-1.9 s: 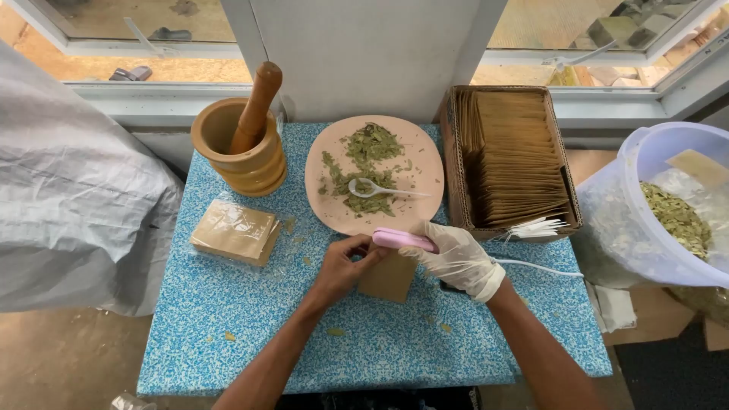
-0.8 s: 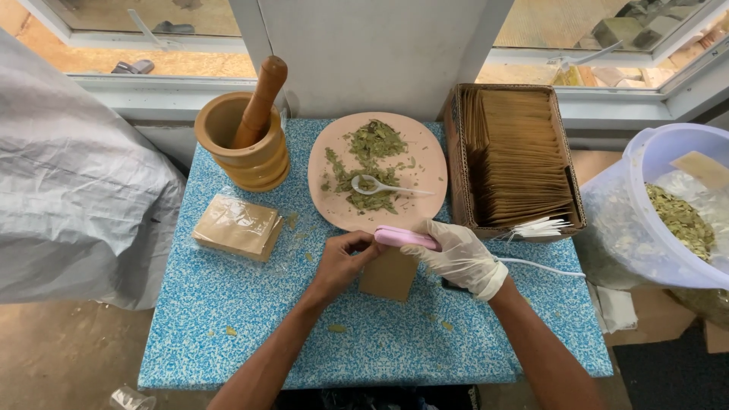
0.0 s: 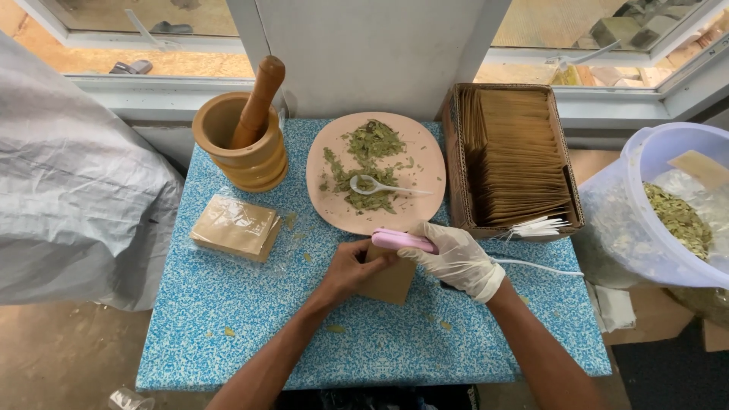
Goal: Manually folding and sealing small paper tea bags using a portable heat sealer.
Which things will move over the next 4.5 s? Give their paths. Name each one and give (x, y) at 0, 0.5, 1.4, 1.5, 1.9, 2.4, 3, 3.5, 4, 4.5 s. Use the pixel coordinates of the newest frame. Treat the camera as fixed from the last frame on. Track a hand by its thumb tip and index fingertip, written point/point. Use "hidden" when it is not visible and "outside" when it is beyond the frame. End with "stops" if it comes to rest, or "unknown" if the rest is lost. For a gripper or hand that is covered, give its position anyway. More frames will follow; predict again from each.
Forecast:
left hand: (398, 261)/(390, 260) (389, 250)/(384, 247) (385, 249)/(384, 242) (388, 251)/(387, 245) (388, 251)/(386, 249) (386, 250)/(384, 245) (393, 252)/(386, 254) (381, 246)/(380, 242) (394, 252)/(389, 255) (387, 247)/(384, 246)

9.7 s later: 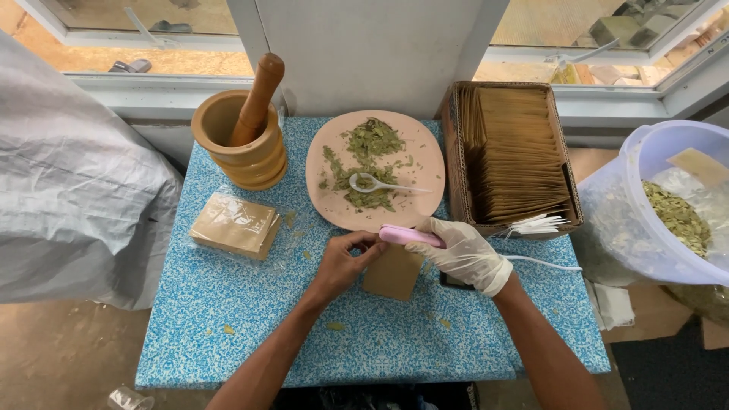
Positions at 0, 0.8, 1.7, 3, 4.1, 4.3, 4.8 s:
pink handheld heat sealer: (423, 239) (430, 232) (531, 282) (542, 283) stops
brown kraft paper pouch: (393, 270) (394, 268) (388, 253) (387, 253) (377, 243) stops
left hand: (388, 248)/(387, 243) (389, 248)/(389, 244) (375, 239)/(378, 238) (372, 238)/(376, 238) (366, 229)/(366, 227) (366, 228)/(366, 227) (371, 232)/(372, 233)
right hand: (403, 248)/(411, 237) (411, 245)/(422, 221) (513, 295)/(508, 261) (457, 272)/(464, 233) (389, 231)/(397, 212) (384, 233)/(389, 225) (387, 237)/(391, 232)

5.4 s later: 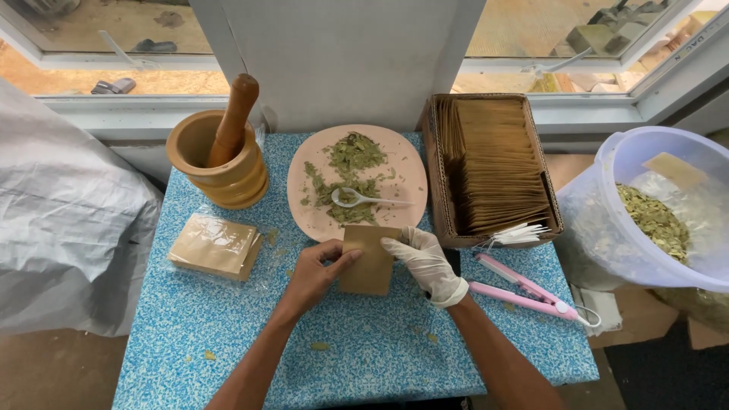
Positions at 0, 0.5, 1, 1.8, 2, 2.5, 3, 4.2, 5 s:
brown kraft paper pouch: (369, 260) (377, 240) (463, 206) (480, 190) (495, 172) (515, 186) (532, 190) (503, 216) (491, 223)
left hand: (362, 254)/(359, 257) (353, 233)/(359, 236) (447, 204)/(442, 202) (473, 200)/(477, 187) (472, 210)/(460, 188) (487, 230)/(473, 216) (482, 232)/(482, 226) (460, 231)/(475, 222) (466, 226)/(475, 223)
right hand: (376, 242)/(386, 243) (398, 234)/(402, 226) (472, 196)/(467, 168) (483, 191)/(483, 189) (512, 172)/(512, 167) (537, 187)/(535, 177) (553, 187)/(549, 184) (531, 210)/(520, 207) (510, 228)/(502, 221)

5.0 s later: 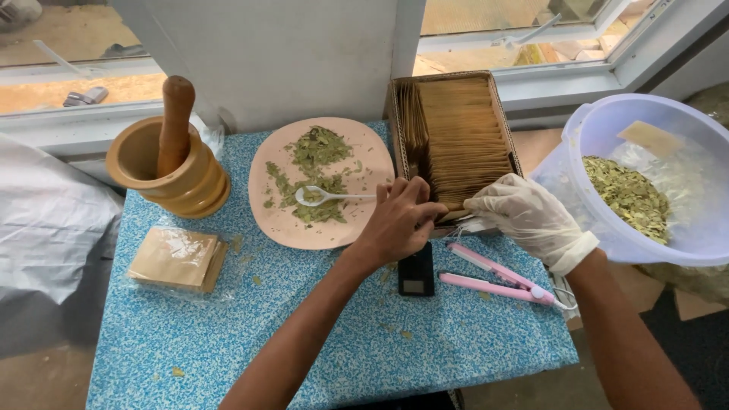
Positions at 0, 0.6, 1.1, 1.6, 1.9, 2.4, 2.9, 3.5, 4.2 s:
white filter tea bag: hidden hidden hidden hidden hidden hidden hidden (485, 209) (472, 198)
left hand: (432, 219)/(441, 214) (459, 224)/(444, 216) (463, 225)/(455, 224) (453, 219)/(449, 222) (454, 219)/(461, 222) (462, 221)/(459, 225) (457, 221)/(461, 225) (455, 215)/(464, 217) (460, 198)/(463, 192)
right hand: (479, 217)/(471, 210) (480, 215)/(476, 208) (495, 209)/(496, 203) (495, 208)/(496, 206) (481, 222)/(483, 218) (485, 229)/(485, 227) (480, 231)/(485, 227) (482, 220)/(485, 194) (485, 191)/(489, 180)

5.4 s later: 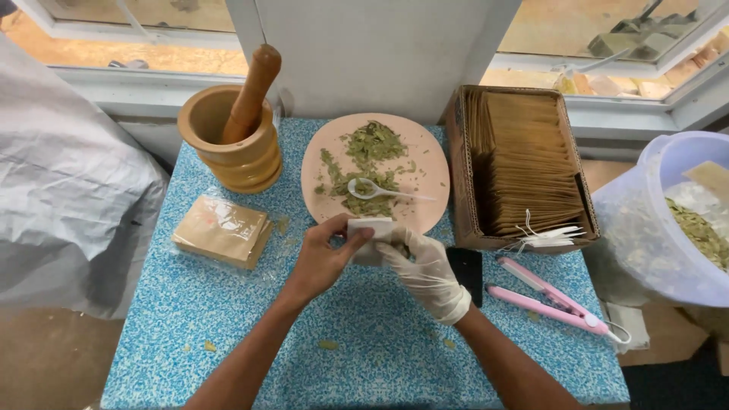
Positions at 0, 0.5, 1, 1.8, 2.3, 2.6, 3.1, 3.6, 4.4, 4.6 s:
white filter tea bag: (369, 239) (375, 237) (374, 236) (375, 240) (374, 239) (375, 244) (380, 250) (380, 248) (375, 235) (381, 235)
right hand: (372, 239)/(378, 237) (369, 243)/(374, 247) (371, 240)/(373, 241) (375, 243)/(375, 238) (375, 241)/(377, 235) (376, 243)/(377, 236) (381, 230)/(384, 227) (391, 226)/(395, 225) (376, 235)/(381, 232) (364, 249)/(369, 242)

